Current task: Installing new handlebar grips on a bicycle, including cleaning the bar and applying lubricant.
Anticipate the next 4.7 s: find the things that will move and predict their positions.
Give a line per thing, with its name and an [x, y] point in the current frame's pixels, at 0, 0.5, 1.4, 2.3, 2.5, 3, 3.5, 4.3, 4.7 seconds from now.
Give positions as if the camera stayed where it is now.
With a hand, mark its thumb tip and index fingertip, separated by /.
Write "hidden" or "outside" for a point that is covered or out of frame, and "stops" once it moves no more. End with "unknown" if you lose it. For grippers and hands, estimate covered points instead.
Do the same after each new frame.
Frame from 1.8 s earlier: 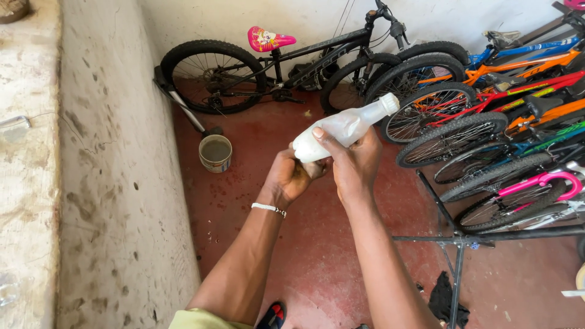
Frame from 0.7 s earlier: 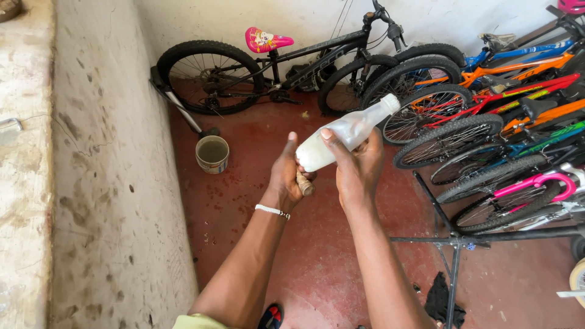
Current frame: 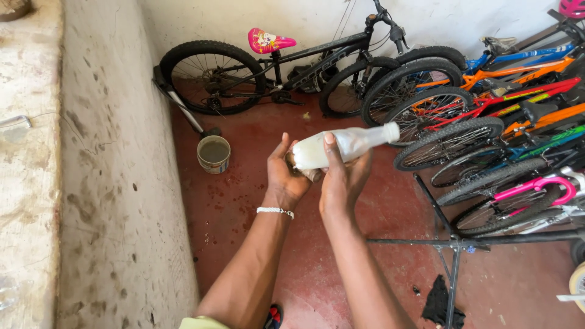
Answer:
translucent white plastic bottle: [343, 146] [343, 139] [13, 131] outside outside hidden hidden hidden hidden
tan patterned handlebar grips: [302, 168] [288, 155] [197, 145] [198, 159] [201, 161] [305, 170] [386, 217] outside outside
left hand: [284, 134]/[294, 144] [287, 137]/[301, 144] [175, 120]/[195, 115] [175, 135]/[184, 141] [166, 131]/[187, 150] [304, 156]/[316, 158] [387, 180]/[398, 192] outside outside
right hand: [327, 133]/[347, 135] [325, 132]/[352, 121] [5, 112]/[59, 105] [25, 101]/[50, 118] [189, 128]/[190, 122] [305, 169]/[311, 164] [404, 213]/[388, 220] outside outside

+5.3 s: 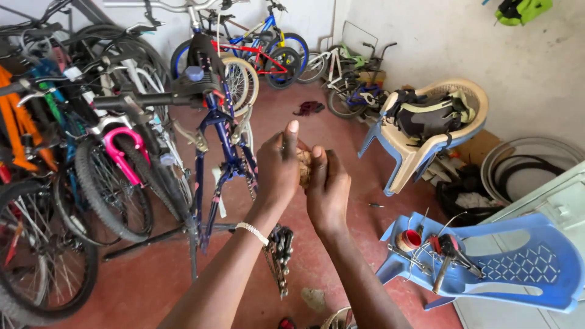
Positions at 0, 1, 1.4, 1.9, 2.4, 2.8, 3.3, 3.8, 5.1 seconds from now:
tan patterned handlebar grips: [303, 166] [311, 152] [303, 137] [287, 111] [270, 113] [255, 113] [260, 130] [258, 98] [221, 79]
left hand: [292, 126]/[305, 154] [306, 130]/[302, 157] [296, 118]/[287, 131] [288, 107]/[293, 114] [277, 122]/[275, 130] [270, 119]/[263, 122] [269, 143]/[268, 147] [260, 95]/[230, 106] [207, 72]/[223, 75]
right hand: [318, 148]/[307, 170] [322, 137]/[314, 157] [323, 124]/[319, 130] [302, 92]/[291, 108] [274, 88]/[272, 107] [264, 86]/[262, 105] [258, 99]/[259, 117] [264, 102]/[259, 93] [246, 75]/[242, 83]

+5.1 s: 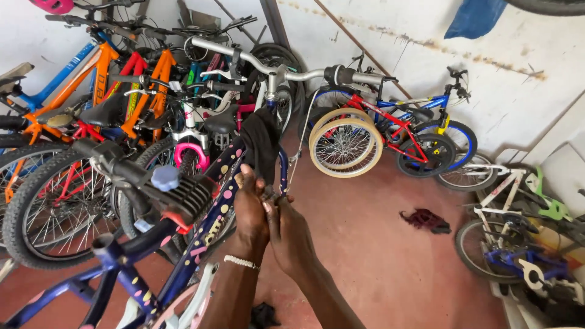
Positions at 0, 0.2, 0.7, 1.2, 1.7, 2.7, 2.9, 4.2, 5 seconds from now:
tan patterned handlebar grips: [244, 188] [248, 178] [287, 170] [294, 179] [282, 190] [491, 328] outside outside outside
left hand: [240, 167]/[257, 181] [221, 168]/[255, 188] [272, 165]/[288, 163] [297, 160]/[303, 169] [267, 171]/[283, 170] [504, 324]/[496, 287] outside outside outside
right hand: [269, 207]/[268, 209] [267, 209]/[272, 207] [283, 185]/[287, 178] [303, 184]/[299, 195] [286, 196]/[286, 185] outside outside outside outside

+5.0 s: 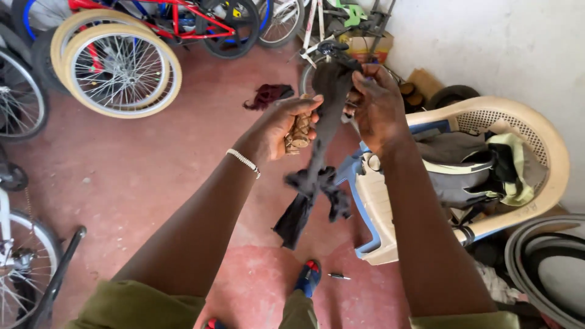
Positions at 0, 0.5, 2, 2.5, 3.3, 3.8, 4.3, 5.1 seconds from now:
tan patterned handlebar grips: [298, 133] [186, 135] [62, 133] [34, 105] [31, 107] [3, 108] [38, 83] hidden
dark grey rag: [331, 101] [212, 140] [52, 91] [97, 155] [66, 129] [54, 144] [95, 147] [70, 136]
black cloth scrap: [306, 206] [193, 214] stops
left hand: [318, 99]/[316, 107] [169, 100]/[186, 102] [22, 94]/[27, 91] outside outside/[6, 80] outside/[7, 88] outside/[51, 63] [65, 123]/[73, 114]
right hand: [355, 68]/[357, 71] [191, 109]/[202, 92] [58, 65]/[64, 66] [127, 174]/[134, 174] [18, 83]/[32, 88] [32, 113]/[36, 103] [50, 75]/[57, 61] [62, 120]/[50, 108]

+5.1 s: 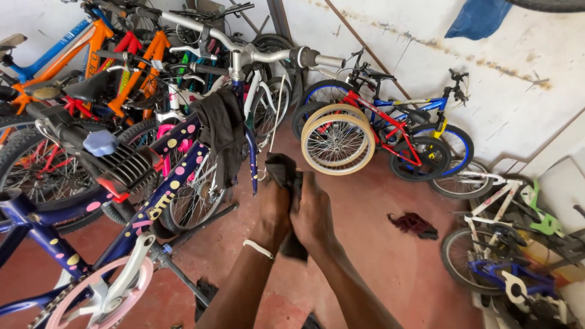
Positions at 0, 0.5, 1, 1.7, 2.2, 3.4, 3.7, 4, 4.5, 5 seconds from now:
tan patterned handlebar grips: hidden hidden [303, 170] hidden hidden hidden [307, 113] [306, 121] [313, 115] [313, 130]
dark grey rag: [288, 196] [297, 187] [288, 193] [288, 182] [292, 159] [297, 130] [302, 129] [300, 135] [309, 129] [300, 137]
left hand: [290, 181]/[298, 178] [298, 176]/[307, 161] [272, 174]/[287, 173] [291, 179]/[296, 170] [296, 162]/[299, 155] [293, 132]/[283, 119] [302, 128]/[307, 124] [301, 123]/[305, 122] [298, 124]/[304, 123] [292, 121]/[301, 120]
right hand: [296, 191]/[296, 179] [309, 185]/[309, 168] [307, 171]/[310, 183] [306, 158]/[299, 161] [305, 140]/[310, 154] [307, 114]/[308, 109] [313, 113]/[309, 118] [320, 106]/[311, 126] [313, 118]/[314, 109] [320, 132]/[323, 128]

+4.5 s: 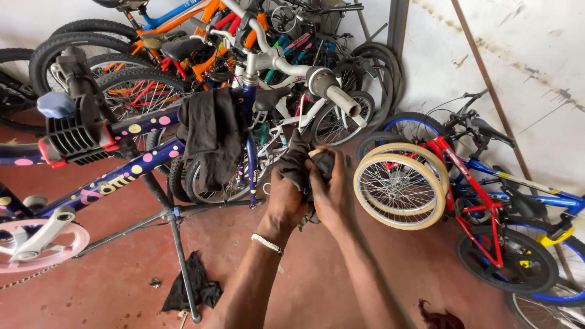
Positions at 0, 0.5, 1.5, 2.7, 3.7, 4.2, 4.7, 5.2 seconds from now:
tan patterned handlebar grips: [315, 155] [307, 174] [303, 170] [336, 190] [347, 188] [361, 173] [344, 167] [347, 162]
dark grey rag: [303, 171] [287, 176] [288, 168] [302, 198] [308, 211] [320, 189] stops
left hand: [295, 158]/[306, 159] [288, 152]/[302, 155] [291, 160]/[306, 161] [260, 170]/[269, 172] [301, 169]/[297, 163] [292, 169]/[281, 145] [320, 179]/[314, 144] [305, 168]/[312, 163]
right hand: [306, 163]/[316, 151] [309, 183]/[319, 178] [299, 183]/[304, 172] [333, 194]/[339, 188] [334, 185]/[344, 177] [356, 171]/[353, 170] [333, 169]/[337, 168] [335, 161]/[338, 151]

